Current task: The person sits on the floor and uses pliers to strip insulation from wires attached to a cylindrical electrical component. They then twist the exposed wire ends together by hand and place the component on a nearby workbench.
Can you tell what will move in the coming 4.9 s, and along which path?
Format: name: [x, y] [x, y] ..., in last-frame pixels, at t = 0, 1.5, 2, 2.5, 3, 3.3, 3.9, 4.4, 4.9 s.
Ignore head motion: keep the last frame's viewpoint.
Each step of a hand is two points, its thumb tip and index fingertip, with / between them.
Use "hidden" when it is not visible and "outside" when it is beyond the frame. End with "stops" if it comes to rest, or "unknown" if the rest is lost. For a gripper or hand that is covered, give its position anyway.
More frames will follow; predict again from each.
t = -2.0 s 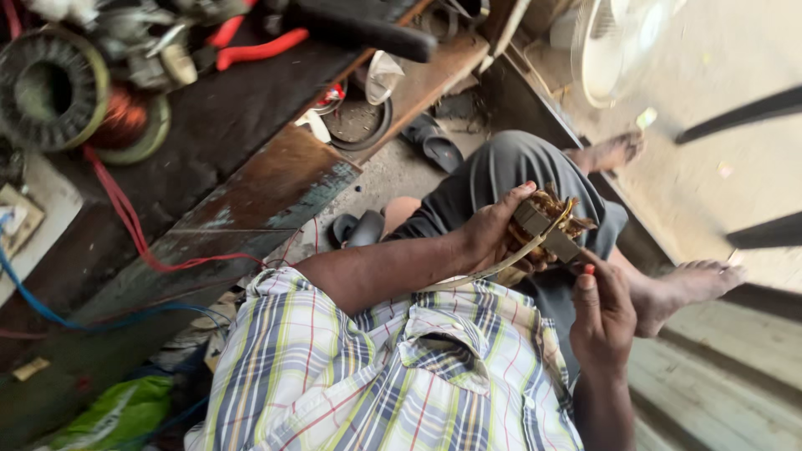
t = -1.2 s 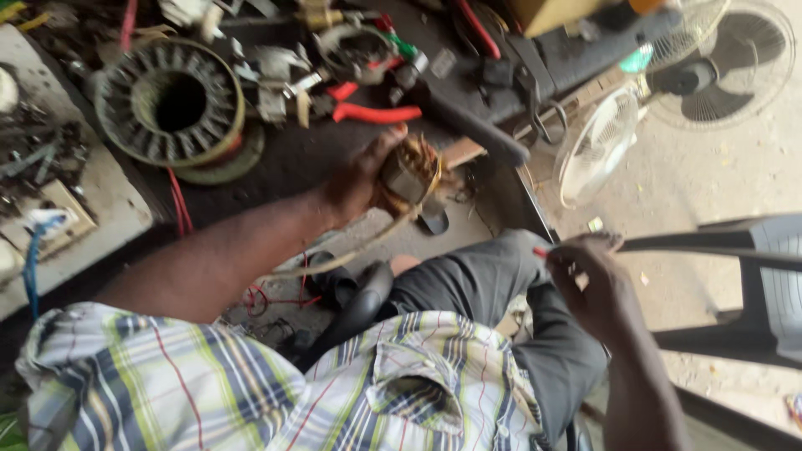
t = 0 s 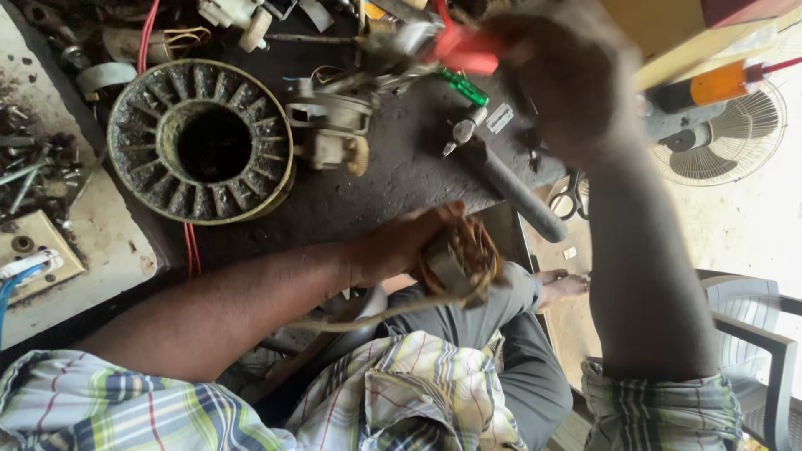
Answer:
motor stator with copper windings: [460, 259] [567, 385] [570, 385] [593, 416] [595, 424] [600, 425] [601, 426] [608, 431] [607, 432]
red-handled cutting pliers: [445, 45] outside outside outside outside outside outside outside outside
white sleeved cable with lead wires: [363, 322] [543, 418] [542, 417] [563, 438] [571, 447] [575, 441] [538, 393] [548, 396] [551, 396]
left hand: [455, 203]/[477, 237] [578, 347]/[578, 372] [580, 347]/[585, 378] [607, 389]/[586, 392] [612, 410]/[592, 398] [620, 414]/[596, 401] [623, 418]/[595, 403] [631, 424]/[602, 406] [633, 426]/[605, 407]
right hand: [518, 51]/[505, 35] outside outside outside outside outside outside outside outside

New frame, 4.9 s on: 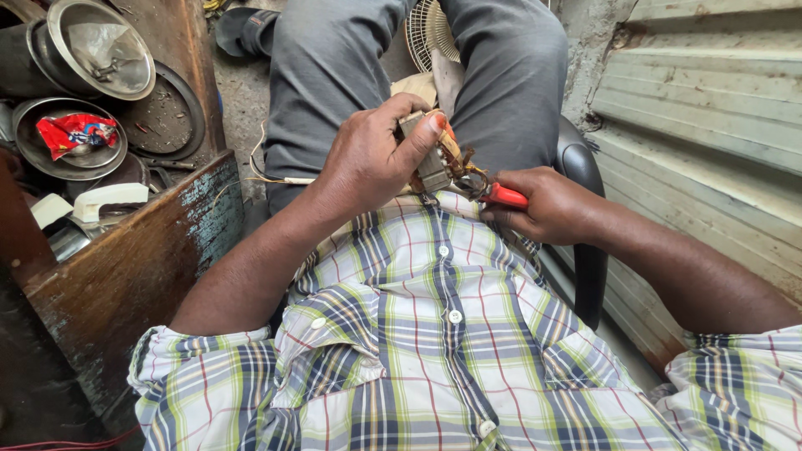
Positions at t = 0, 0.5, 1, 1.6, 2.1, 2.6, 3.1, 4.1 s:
motor stator with copper windings: [434, 152] [441, 160] [437, 151] [443, 153] [452, 158] [444, 156] [438, 148] [448, 153]
red-handled cutting pliers: [499, 194] [497, 198] [492, 191] [499, 196] [497, 209] [485, 209] [479, 197] [490, 204]
white sleeved cable with lead wires: [301, 180] [395, 199] [409, 197] [308, 181] [408, 205] [407, 208] [401, 210] [412, 213]
left hand: [441, 119]/[430, 118] [438, 116]/[447, 131] [433, 111]/[438, 119] [452, 124]/[440, 118] [465, 129]/[460, 122] [452, 115]/[451, 130] [439, 109]/[441, 117] [457, 123]/[452, 114]
right hand: [487, 220]/[475, 193] [483, 224]/[477, 201] [482, 212]/[474, 193] [487, 220]/[485, 202] [480, 233]/[460, 209] [467, 219]/[451, 198] [465, 219]/[457, 195] [474, 225]/[463, 214]

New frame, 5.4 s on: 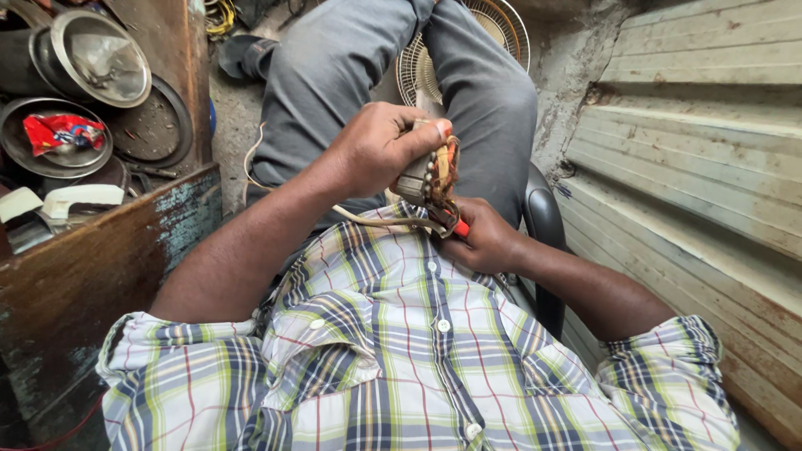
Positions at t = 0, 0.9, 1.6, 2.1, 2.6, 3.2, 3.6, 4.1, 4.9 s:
motor stator with copper windings: [427, 170] [417, 144] [379, 109] [385, 121] [432, 155] [437, 155] [433, 159] [434, 158] [454, 161]
red-handled cutting pliers: [455, 223] [458, 211] [535, 179] [516, 208] [488, 225] [504, 221] [504, 221] [505, 221] [490, 229]
white sleeved cable with lead wires: [382, 222] [375, 206] [383, 165] [378, 176] [395, 206] [410, 200] [413, 202] [412, 204] [412, 228]
left hand: [444, 128]/[443, 153] [419, 112]/[427, 105] [348, 72]/[403, 80] [355, 74]/[416, 103] [408, 108]/[448, 138] [437, 123]/[445, 126] [435, 127]/[436, 125] [447, 127]/[441, 121] [444, 123]/[468, 137]
right hand: [442, 243]/[426, 225] [451, 234]/[428, 191] [515, 195]/[524, 156] [517, 235]/[498, 203] [491, 248]/[473, 218] [506, 245]/[490, 214] [504, 242]/[488, 212] [499, 240]/[484, 214] [467, 256]/[451, 231]

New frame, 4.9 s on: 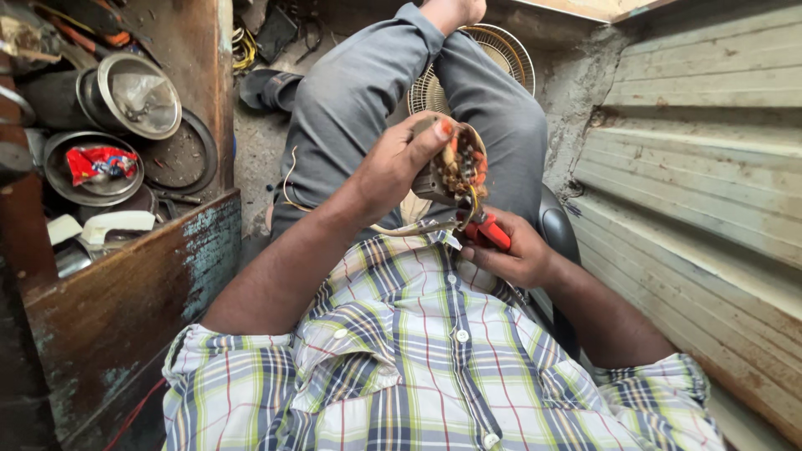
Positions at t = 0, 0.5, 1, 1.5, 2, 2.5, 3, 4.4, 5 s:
motor stator with copper windings: [452, 163] [426, 143] [417, 141] [403, 140] [405, 144] [399, 143] [399, 149] [363, 150] [415, 162]
red-handled cutting pliers: [486, 228] [458, 220] [440, 212] [455, 224] [460, 226] [460, 221] [468, 221] [513, 179] [498, 122]
white sleeved cable with lead wires: [411, 231] [392, 222] [391, 211] [393, 202] [384, 204] [388, 196] [378, 190] [420, 170] [450, 210]
left hand: [443, 126]/[465, 138] [399, 100]/[428, 103] [385, 96]/[418, 100] [375, 103]/[404, 97] [384, 107]/[417, 102] [372, 101]/[409, 100] [377, 109]/[411, 106] [325, 112]/[370, 114] [396, 119]/[428, 134]
right hand: [464, 254]/[448, 229] [448, 253]/[440, 231] [423, 225]/[419, 203] [450, 249]/[435, 228] [466, 250]/[441, 234] [471, 241]/[443, 232] [492, 235]/[456, 228] [535, 192]/[504, 174] [518, 149]/[506, 101]

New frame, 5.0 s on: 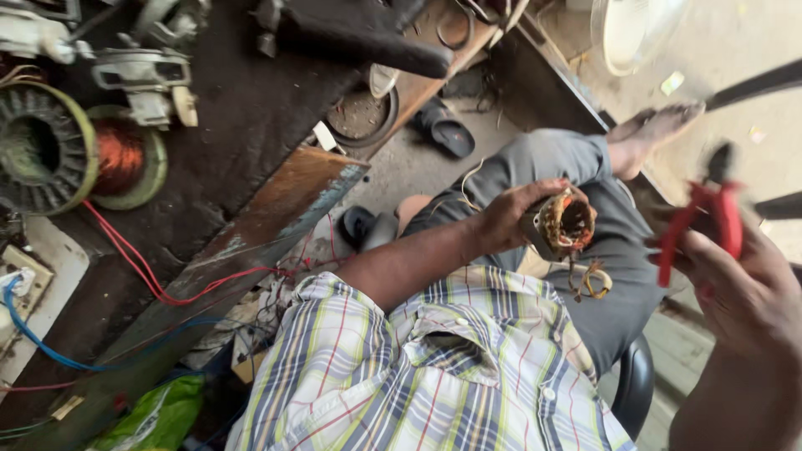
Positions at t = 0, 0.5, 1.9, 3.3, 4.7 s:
motor stator with copper windings: [561, 222] [519, 210] [543, 204] [542, 192] [554, 192]
red-handled cutting pliers: [704, 213] [459, 142] stops
white sleeved cable with lead wires: [586, 273] [566, 247] [570, 259] [484, 178] [592, 223]
left hand: [555, 181]/[582, 201] [524, 191]/[541, 177] [537, 164]/[563, 176] [535, 152]/[561, 166] [532, 149]/[573, 162]
right hand: [694, 238]/[683, 193] [519, 134]/[537, 48] [571, 222]/[574, 206] [563, 234]/[562, 221] [586, 268]/[595, 246]

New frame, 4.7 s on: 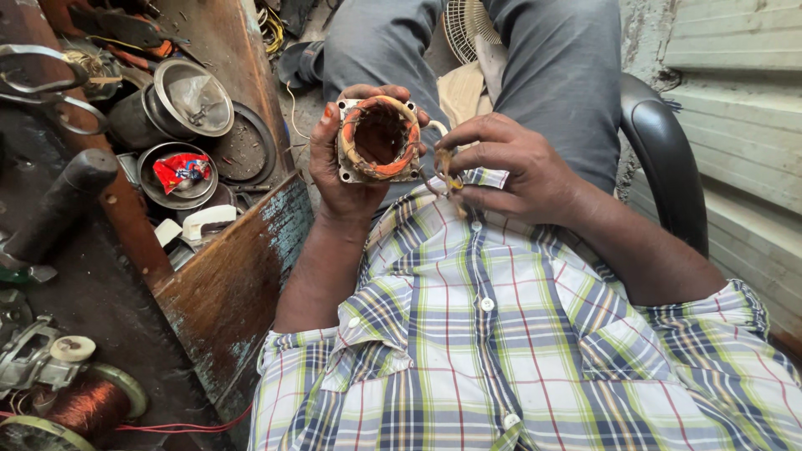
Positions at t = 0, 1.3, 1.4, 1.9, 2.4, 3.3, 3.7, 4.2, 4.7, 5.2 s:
white sleeved cable with lead wires: [440, 148] [447, 134] [448, 134] [452, 136] [455, 136] [450, 162] [446, 160] [449, 162] [454, 166] [455, 165]
left hand: [324, 108]/[380, 96] [320, 104]/[371, 88] [320, 103]/[371, 87] [325, 102]/[374, 89] [333, 105]/[382, 88] [330, 103]/[378, 85] [335, 103]/[372, 84] [339, 104]/[372, 86] stops
right hand: [461, 195]/[451, 171] [488, 175]/[483, 163] [489, 172]/[484, 161] [495, 166]/[490, 158] [493, 165]/[489, 158] [471, 186]/[486, 174] [467, 188]/[487, 171] [479, 184]/[496, 168] [480, 198]/[492, 170] [487, 189]/[495, 171]

